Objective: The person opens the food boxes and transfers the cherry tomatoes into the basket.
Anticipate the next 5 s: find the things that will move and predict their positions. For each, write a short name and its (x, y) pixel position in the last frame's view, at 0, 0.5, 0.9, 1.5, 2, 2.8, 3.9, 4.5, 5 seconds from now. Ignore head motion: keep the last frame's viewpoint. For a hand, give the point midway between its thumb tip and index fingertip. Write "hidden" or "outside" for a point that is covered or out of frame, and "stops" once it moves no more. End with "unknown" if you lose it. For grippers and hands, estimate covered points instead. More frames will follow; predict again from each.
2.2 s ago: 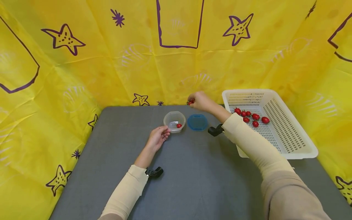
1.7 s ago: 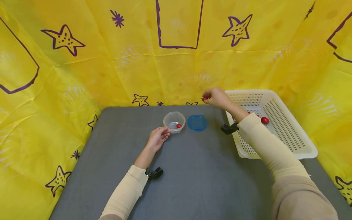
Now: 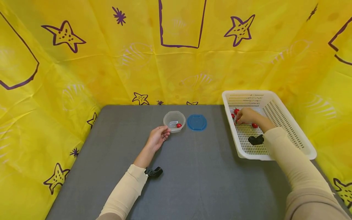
right hand: (237, 123) (238, 128) (239, 128) (239, 111) (229, 103) (204, 104) (181, 113) (175, 120) (174, 123)

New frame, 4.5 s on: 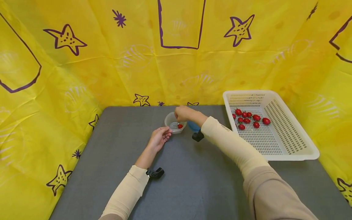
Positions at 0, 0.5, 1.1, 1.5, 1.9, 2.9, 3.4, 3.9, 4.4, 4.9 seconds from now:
right hand: (176, 121) (174, 124) (173, 125) (173, 126) (173, 126) (182, 117) (194, 110) (215, 106) (233, 109) (244, 115)

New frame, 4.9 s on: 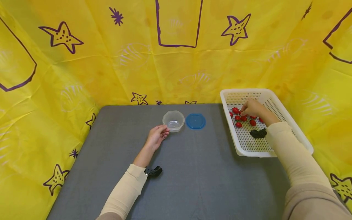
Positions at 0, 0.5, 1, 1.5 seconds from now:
right hand: (241, 114) (243, 120) (243, 123) (244, 124)

